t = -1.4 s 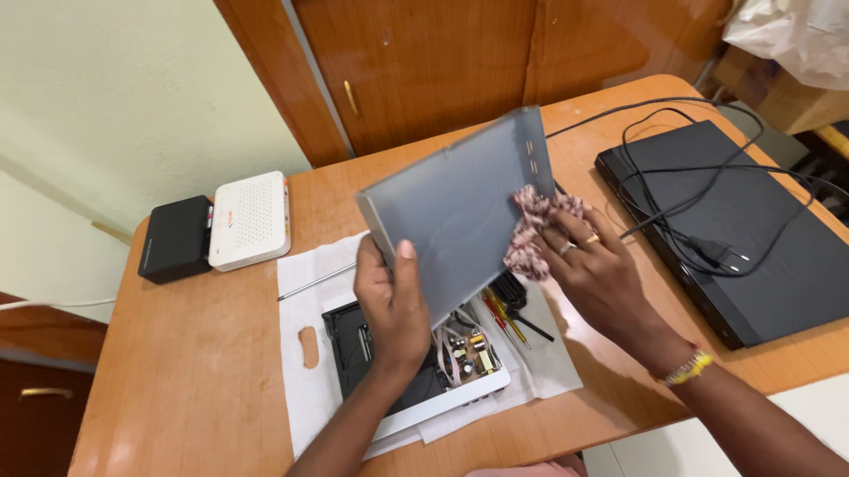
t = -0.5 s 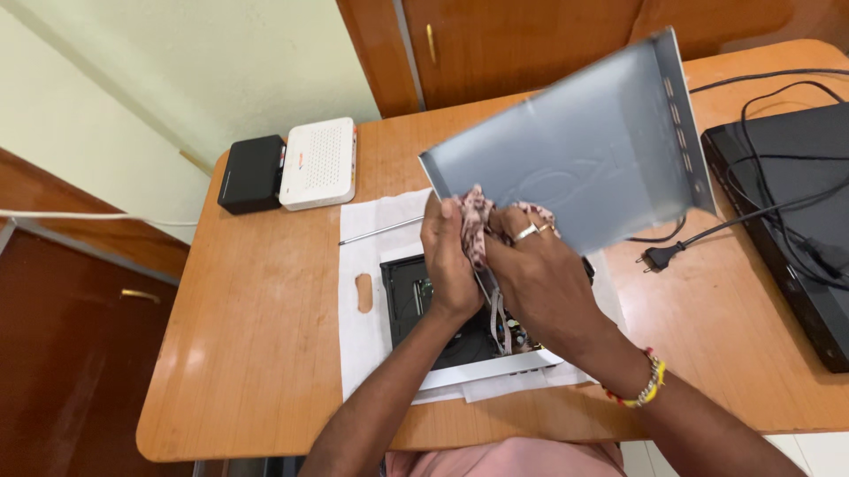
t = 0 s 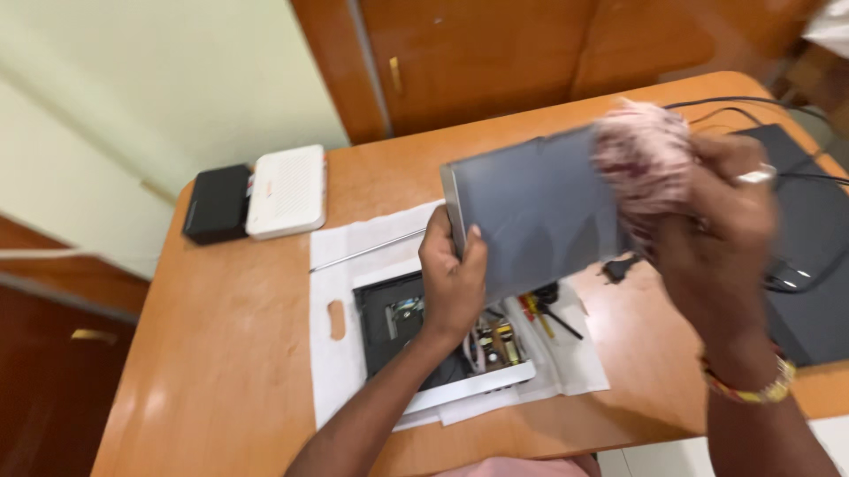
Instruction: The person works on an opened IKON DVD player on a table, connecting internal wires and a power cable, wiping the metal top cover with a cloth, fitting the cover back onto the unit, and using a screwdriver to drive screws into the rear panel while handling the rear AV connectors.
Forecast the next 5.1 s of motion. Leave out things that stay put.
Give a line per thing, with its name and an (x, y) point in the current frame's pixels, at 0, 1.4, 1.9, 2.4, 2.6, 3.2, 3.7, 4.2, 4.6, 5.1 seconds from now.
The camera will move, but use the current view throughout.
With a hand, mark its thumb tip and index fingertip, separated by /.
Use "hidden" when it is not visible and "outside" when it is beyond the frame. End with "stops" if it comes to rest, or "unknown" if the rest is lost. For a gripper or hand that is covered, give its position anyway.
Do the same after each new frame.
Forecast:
silver IKON metal top cover: (544, 209) (411, 199) (395, 210) (336, 220) (361, 229) (433, 242) (409, 237) (372, 238) (364, 248) (363, 252)
maroon and white patterned cloth: (641, 162) (647, 298) (681, 292) stops
left hand: (478, 230)/(481, 217) (332, 233)/(333, 217) (341, 258)/(332, 245) (395, 325)/(385, 274) (455, 380)/(452, 273) (332, 283)/(324, 243) (321, 260)/(324, 243) (301, 259)/(310, 236) (304, 266)/(310, 243) (306, 271)/(310, 251)
right hand: (664, 196)/(643, 168) (675, 273)/(653, 251) (446, 300)/(431, 252) (359, 336)/(361, 294) (377, 315)/(422, 270) (510, 219)/(507, 189) (500, 189)/(487, 194) (516, 288)/(511, 286) (514, 320)/(508, 311) (517, 321)/(508, 313)

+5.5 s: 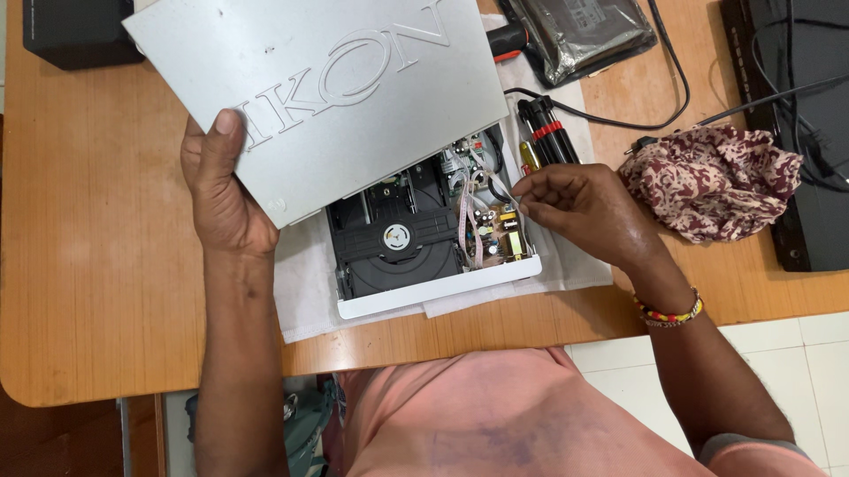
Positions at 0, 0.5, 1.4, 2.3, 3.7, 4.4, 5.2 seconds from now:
silver IKON metal top cover: (325, 90) (324, 90) (328, 63) (429, 144) (441, 187) (446, 191) (425, 196)
left hand: (229, 117)/(232, 81) (228, 117)/(233, 81) (223, 112)/(227, 63) (329, 162)/(326, 147) (339, 226)/(329, 181) (345, 232)/(331, 187) (341, 226)/(328, 195)
right hand: (522, 210)/(513, 195) (521, 205)/(515, 194) (525, 208)/(517, 199) (541, 144)/(533, 91) (526, 189)/(519, 157) (531, 193)/(525, 164) (516, 196)/(515, 152)

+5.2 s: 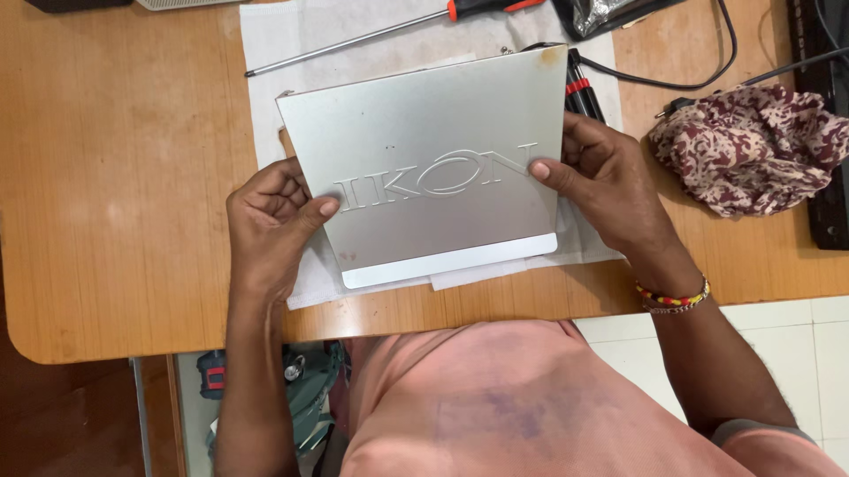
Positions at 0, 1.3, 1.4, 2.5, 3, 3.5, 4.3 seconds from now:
silver IKON metal top cover: (431, 166) (435, 160) (434, 161) (445, 160) (456, 174) (446, 194) (454, 216)
DVD player chassis: (451, 261) (451, 261) (451, 261) (459, 273) (459, 67) (453, 126) (464, 167)
left hand: (337, 198)/(324, 163) (349, 191)/(339, 179) (349, 192)/(337, 183) (362, 176)/(350, 155) (355, 200)/(301, 131) (368, 208)/(262, 103) (381, 233)/(311, 132)
right hand: (533, 169)/(535, 116) (526, 165)/(529, 141) (525, 166)/(530, 147) (527, 149)/(526, 132) (578, 147)/(566, 108) (582, 153)/(623, 62) (582, 169)/(652, 53)

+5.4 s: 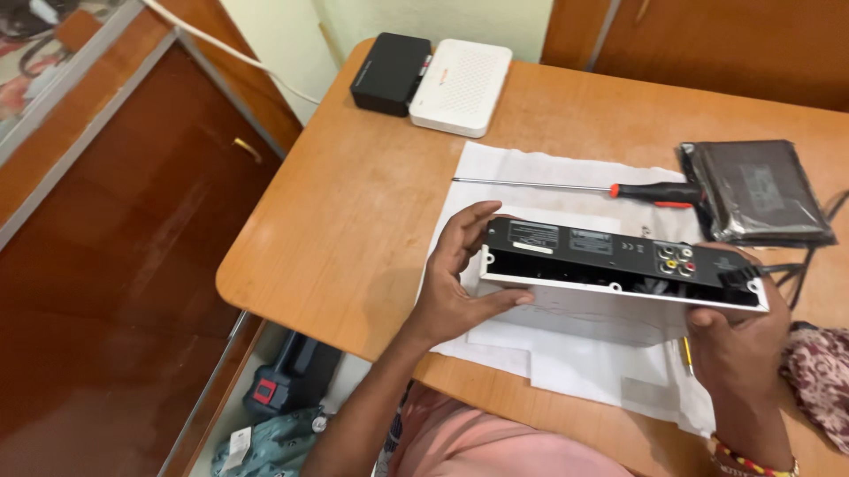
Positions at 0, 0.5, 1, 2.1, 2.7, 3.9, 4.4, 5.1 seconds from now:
silver IKON metal top cover: (617, 311) (612, 311) (607, 314) (576, 307) (583, 310) (600, 313) (575, 316) (544, 312)
DVD player chassis: (617, 256) (616, 256) (615, 259) (579, 259) (587, 258) (609, 251) (542, 249) (549, 243)
small red screwdriver: hidden hidden hidden hidden hidden (735, 321) (565, 251) (520, 265)
left hand: (527, 299)/(494, 207) (512, 302)/(494, 255) (511, 301)/(484, 218) (503, 296)/(479, 225) (509, 298)/(487, 223) (528, 299)/(507, 214) (532, 297)/(513, 215) (532, 299)/(515, 218)
right hand: (705, 314)/(708, 265) (702, 322)/(703, 261) (698, 326)/(703, 263) (791, 314)/(764, 309) (690, 344)/(713, 355) (763, 295)/(745, 257) (605, 281)/(565, 236) (544, 284)/(533, 259)

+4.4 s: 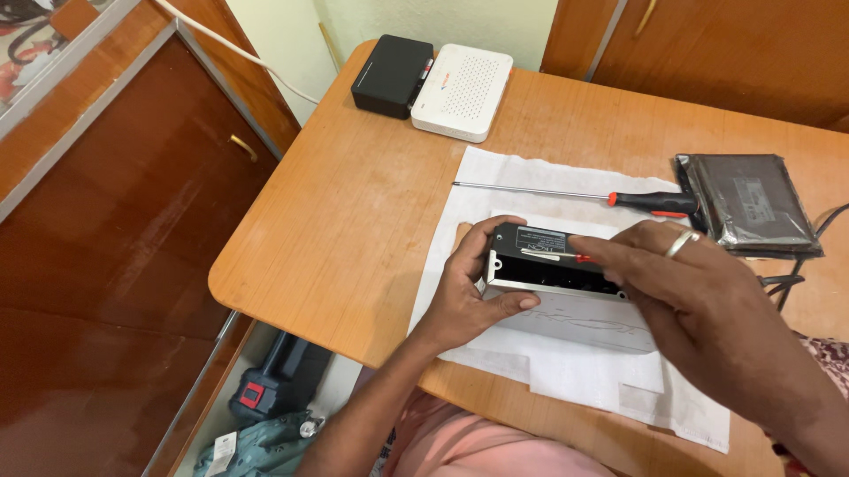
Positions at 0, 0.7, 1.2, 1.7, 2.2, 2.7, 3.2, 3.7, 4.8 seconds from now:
silver IKON metal top cover: (584, 322) (552, 318) (541, 317) (583, 311) (594, 319) (588, 323) (585, 319) stops
DVD player chassis: (550, 254) (558, 248) (579, 253) (586, 266) (599, 276) (598, 282) (595, 279) (591, 279) (596, 274)
small red screwdriver: (573, 257) (527, 270) (522, 275) (702, 284) (772, 279) stops
black power cable with plug: (796, 269) (796, 269) (796, 269) (796, 269) (796, 269) (796, 269) (796, 269) (796, 269) outside
left hand: (540, 302)/(521, 220) (540, 305)/(524, 223) (540, 310)/(524, 229) (536, 298)/(524, 247) (521, 285)/(519, 239) (507, 298)/(513, 247) (509, 295)/(510, 246) stops
right hand: (616, 287)/(578, 242) (556, 290)/(546, 263) (548, 294)/(542, 268) (698, 280)/(704, 273) (763, 350)/(779, 338) (719, 351)/(709, 288) (718, 335)/(709, 279) (773, 338)/(809, 294) (810, 325)/(837, 337)

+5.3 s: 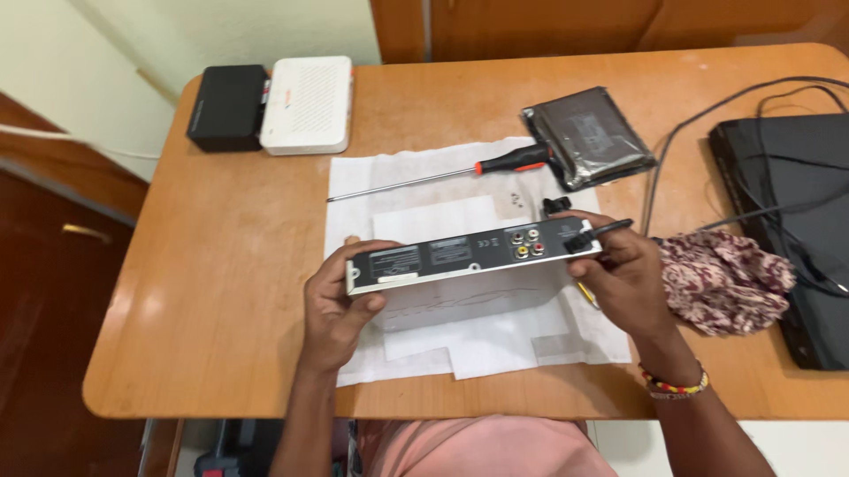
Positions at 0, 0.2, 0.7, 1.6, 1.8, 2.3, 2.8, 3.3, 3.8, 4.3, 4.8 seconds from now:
silver IKON metal top cover: (475, 294) (476, 292) (477, 280) (463, 231) (452, 240) (450, 244) (442, 248) stops
DVD player chassis: (471, 252) (472, 250) (479, 230) (476, 314) (472, 314) (465, 311) (459, 315) (467, 309) stops
left hand: (390, 295)/(389, 248) (387, 292)/(388, 247) (348, 277)/(382, 233) (392, 248)/(394, 234) (379, 244)/(391, 241) (376, 251)/(387, 245) (385, 261)/(365, 244) (442, 339)/(427, 290) (441, 336)/(431, 290) (440, 327)/(431, 288) (438, 328)/(431, 289)
right hand: (562, 263)/(560, 221) (570, 258)/(568, 221) (571, 251)/(572, 240) (537, 216)/(532, 204) (523, 221)/(525, 175) (515, 228)/(512, 190) (502, 244)/(518, 211) (536, 313)/(526, 290) (531, 310)/(526, 292) (519, 317)/(518, 291) (517, 313)/(516, 292)

